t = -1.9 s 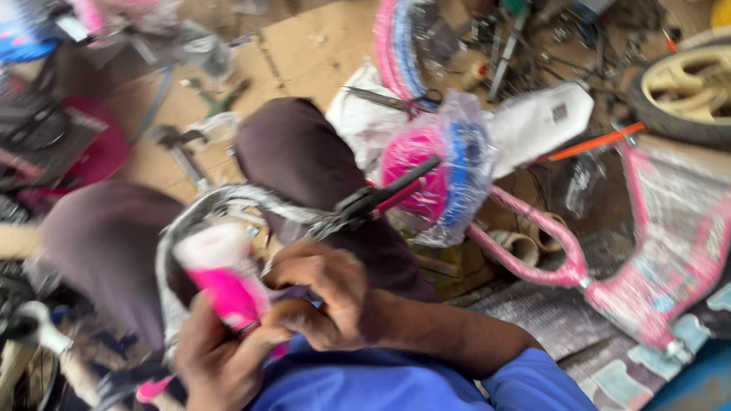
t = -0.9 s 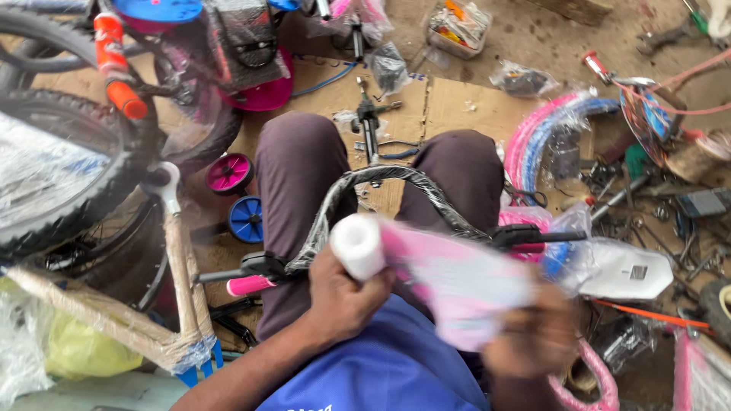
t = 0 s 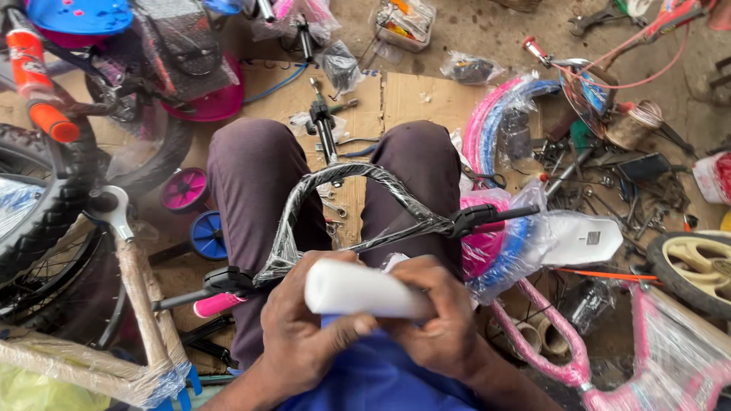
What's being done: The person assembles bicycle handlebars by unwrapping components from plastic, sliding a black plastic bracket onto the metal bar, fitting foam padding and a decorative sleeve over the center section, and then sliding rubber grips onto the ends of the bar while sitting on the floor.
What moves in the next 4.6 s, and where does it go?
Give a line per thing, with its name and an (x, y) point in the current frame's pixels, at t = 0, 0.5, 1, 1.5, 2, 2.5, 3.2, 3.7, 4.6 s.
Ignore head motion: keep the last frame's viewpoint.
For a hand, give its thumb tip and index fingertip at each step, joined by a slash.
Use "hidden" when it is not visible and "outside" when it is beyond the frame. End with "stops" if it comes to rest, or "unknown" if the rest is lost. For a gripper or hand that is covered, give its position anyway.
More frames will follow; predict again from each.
plastic-wrapped handlebar with pink grips: (348, 170) (348, 170) (348, 170) (348, 170) (339, 163) (346, 172) (343, 170) (350, 167) (344, 150)
white foam tube: (365, 292) (367, 305) (363, 311) (379, 274) (344, 242) (374, 243) (366, 245) (357, 197) (357, 220)
left hand: (373, 320)/(358, 272) (361, 330)/(349, 269) (368, 327)/(328, 303) (358, 294)/(341, 260) (331, 281)/(308, 270) (347, 256)/(348, 227) (380, 231)/(373, 223) (376, 191)/(375, 177) (375, 291)/(382, 274)
right hand: (372, 324)/(389, 276) (392, 335)/(406, 293) (384, 343)/(396, 308) (396, 299)/(408, 265) (359, 244)/(361, 221) (397, 253)/(379, 219) (432, 271)/(428, 247) (436, 229)/(441, 212) (437, 252)/(430, 229)

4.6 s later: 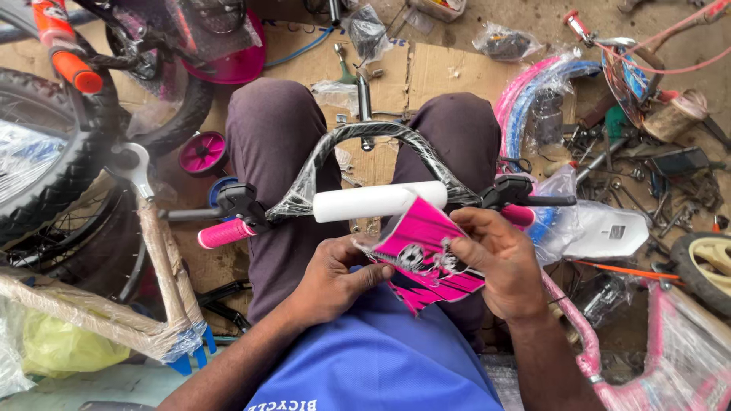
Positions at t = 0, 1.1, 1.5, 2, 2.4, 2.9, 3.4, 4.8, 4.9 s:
plastic-wrapped handlebar with pink grips: (371, 129) (366, 133) (367, 128) (359, 138) (363, 134) (365, 135) (371, 132) (292, 7) outside
white foam tube: (379, 202) (332, 207) (330, 207) (328, 201) hidden hidden hidden hidden hidden
pink patterned pad sleeve: (425, 257) (360, 204) (357, 203) (370, 203) (375, 207) (371, 209) (359, 209) (300, 104) (263, 100)
left hand: (392, 275)/(401, 258) (366, 220)/(378, 226) (375, 235)/(386, 236) (348, 210)/(367, 183) (348, 226)/(364, 189) (355, 223)/(369, 188) (353, 218)/(370, 190) (276, 21)/(314, 17) outside
right hand: (459, 241)/(453, 217) (367, 221)/(365, 190) (367, 216)/(355, 188) (384, 230)/(375, 220) (408, 194)/(404, 170) (405, 206)/(381, 189) (366, 222)/(365, 196) (346, 120)/(370, 66) (312, 121)/(329, 74)

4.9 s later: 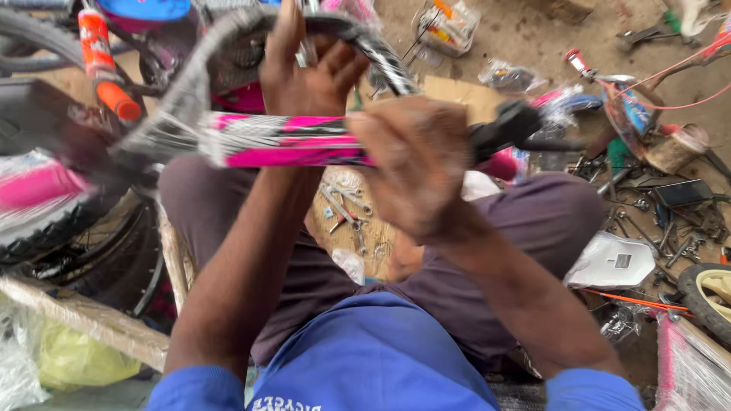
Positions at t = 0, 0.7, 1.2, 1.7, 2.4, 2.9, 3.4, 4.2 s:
plastic-wrapped handlebar with pink grips: (299, 25) (334, 136) (347, 141) (353, 129) (341, 136) (363, 161) (355, 142) outside
pink patterned pad sleeve: (295, 142) (298, 202) (312, 199) (316, 197) (313, 216) (319, 231) (322, 218) hidden
black plastic bracket: hidden (424, 158) (424, 158) (424, 158) (436, 198) outside outside hidden
left hand: (289, 21)/(320, 23) (348, 149)/(346, 92) (376, 145)/(360, 80) (374, 140)/(352, 74) (355, 133)/(319, 61) (397, 173)/(369, 96) (386, 152)/(348, 64) outside
right hand: (335, 156)/(354, 117) (421, 20)/(412, 3) (403, 26)/(414, 50) (433, 120)/(444, 119) (444, 212)/(446, 212) (472, 81)/(464, 63) (444, 113)/(448, 96) (521, 161)/(531, 153)

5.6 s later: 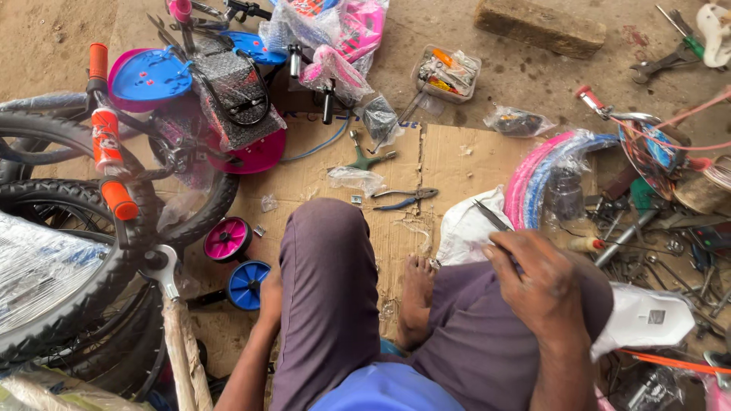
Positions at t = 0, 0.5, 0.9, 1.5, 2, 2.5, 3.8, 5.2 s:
bag of pink and blue plastic parts: (578, 291) (578, 291) (556, 339) (690, 408) (630, 341) (622, 346) (493, 370) hidden
small metal clamp: (259, 231) (259, 231) (259, 231) (259, 231) (259, 231) (259, 231) hidden (275, 216)
left hand: (288, 269)/(283, 266) (246, 255)/(240, 235) unknown
right hand: (489, 248)/(497, 237) (421, 385)/(426, 374) (549, 319)/(598, 310) (687, 390)/outside (653, 327)/(686, 316) (561, 306)/(575, 276) (344, 273)/(337, 249) (294, 228)/(293, 220)

